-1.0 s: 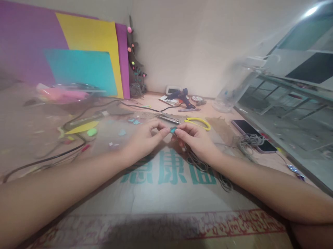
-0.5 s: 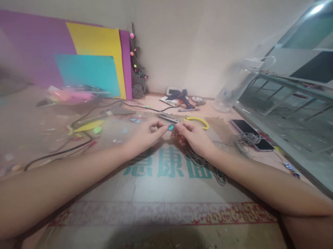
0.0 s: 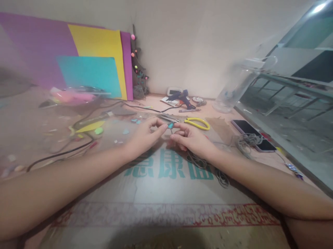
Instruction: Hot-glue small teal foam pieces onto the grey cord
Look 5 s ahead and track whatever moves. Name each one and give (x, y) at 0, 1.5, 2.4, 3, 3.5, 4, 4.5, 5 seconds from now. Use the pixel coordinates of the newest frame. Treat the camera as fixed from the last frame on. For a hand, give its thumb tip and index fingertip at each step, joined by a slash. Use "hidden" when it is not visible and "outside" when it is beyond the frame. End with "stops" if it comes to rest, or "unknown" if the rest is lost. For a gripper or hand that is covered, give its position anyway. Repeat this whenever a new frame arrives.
small teal foam piece: (171, 126) (168, 123) (162, 116) (163, 118) stops
blue hot glue gun: (182, 97) (196, 86) (198, 126) (193, 132) stops
left hand: (167, 126)/(164, 131) (165, 123)/(163, 129) (161, 117)/(160, 122) stops
right hand: (170, 135)/(169, 128) (189, 94)/(191, 99) (186, 129)/(188, 128) (184, 137)/(187, 135) stops

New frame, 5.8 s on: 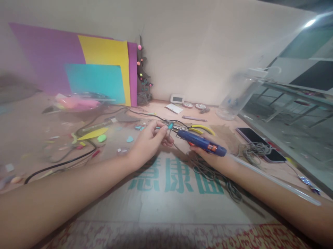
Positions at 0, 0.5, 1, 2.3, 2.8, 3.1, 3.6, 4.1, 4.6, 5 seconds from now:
blue hot glue gun: (201, 142) (201, 142) (200, 141) (184, 103) stops
right hand: (189, 145)/(194, 144) (189, 146)/(194, 145) (188, 145)/(191, 142) (184, 107)/(186, 109) (192, 111)/(190, 108) (170, 140)/(168, 125) (175, 136)/(174, 132) (178, 131)/(176, 131) (179, 132)/(175, 129) (178, 133)/(174, 133)

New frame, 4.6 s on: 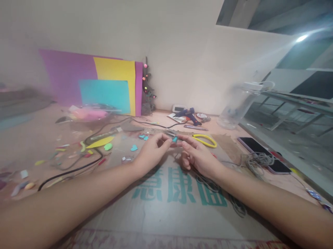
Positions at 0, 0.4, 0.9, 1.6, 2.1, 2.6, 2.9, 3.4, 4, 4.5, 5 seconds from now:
left hand: (171, 140)/(170, 145) (172, 141)/(170, 145) (172, 141)/(170, 146) (172, 142)/(170, 146) (173, 142)/(170, 147) (177, 145)/(175, 148) (177, 149)/(174, 149) (175, 147)/(172, 149) (176, 148)/(173, 150) (177, 145)/(173, 148) (173, 140)/(169, 146)
right hand: (181, 142)/(177, 138) (180, 143)/(176, 143) (179, 144)/(178, 145) (178, 145)/(181, 147) (180, 144)/(178, 147) (181, 143)/(182, 148) (179, 145)/(182, 149) (179, 145)/(178, 148) (177, 147)/(179, 149) (178, 146)/(180, 148) (187, 137)/(182, 139)

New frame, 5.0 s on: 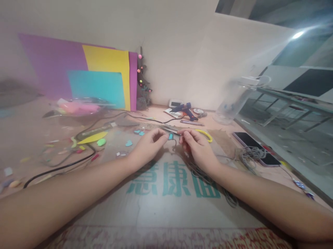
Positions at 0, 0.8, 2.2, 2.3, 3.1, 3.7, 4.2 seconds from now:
right hand: (183, 131)/(178, 134) (179, 141)/(180, 134) (181, 135)/(182, 134) (182, 135)/(182, 134) (175, 141)/(176, 142) stops

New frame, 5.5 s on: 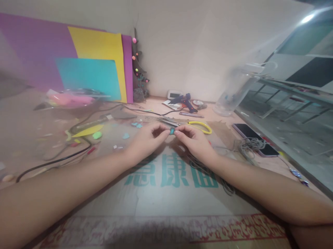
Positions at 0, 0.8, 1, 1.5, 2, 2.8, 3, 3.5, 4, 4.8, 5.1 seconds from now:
small teal foam piece: (172, 131) (169, 129) (169, 128) (169, 128) (169, 127) (164, 122) (159, 117) (158, 116) (166, 121) hidden hidden
scissors with red and yellow handles: (184, 124) (184, 124) (184, 124) (184, 124) (184, 124) (190, 120) (195, 115) (194, 122) (191, 125) stops
left hand: (169, 131)/(168, 136) (167, 128)/(165, 133) (167, 128)/(165, 132) (167, 128)/(165, 133) (167, 128)/(165, 133) (162, 122)/(160, 129) (159, 118)/(157, 126) (158, 117)/(156, 125) (164, 127)/(162, 128) (162, 131)/(162, 129) (163, 128)/(160, 132)
right hand: (174, 131)/(174, 135) (176, 130)/(178, 131) (176, 131)/(176, 130) (180, 130)/(183, 129) (202, 116)/(201, 118) (194, 129)/(192, 117) (192, 127)/(196, 114) (191, 131)/(194, 117) (188, 134)/(191, 120) stops

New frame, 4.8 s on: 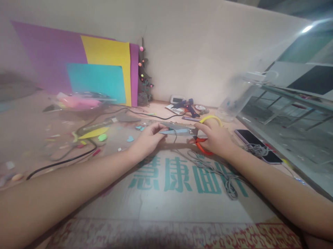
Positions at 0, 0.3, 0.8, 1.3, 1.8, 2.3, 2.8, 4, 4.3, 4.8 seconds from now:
small teal foam piece: hidden hidden (170, 127) (176, 134) (178, 137) (180, 138) (177, 136) stops
scissors with red and yellow handles: (193, 132) (193, 131) (196, 122) (190, 130) stops
left hand: (166, 135)/(166, 133) (166, 132)/(164, 136) (169, 128)/(165, 134) (174, 134)/(170, 139) (175, 138)/(173, 143) (176, 140)/(174, 144) (175, 139)/(172, 143) stops
right hand: (190, 140)/(193, 127) (192, 139)/(193, 127) (193, 132)/(197, 120) (194, 132)/(191, 128) (179, 142)/(178, 143) (180, 141)/(181, 145) (181, 140)/(179, 143) (184, 143)/(186, 135) (184, 145)/(186, 135) (189, 147)/(187, 136)

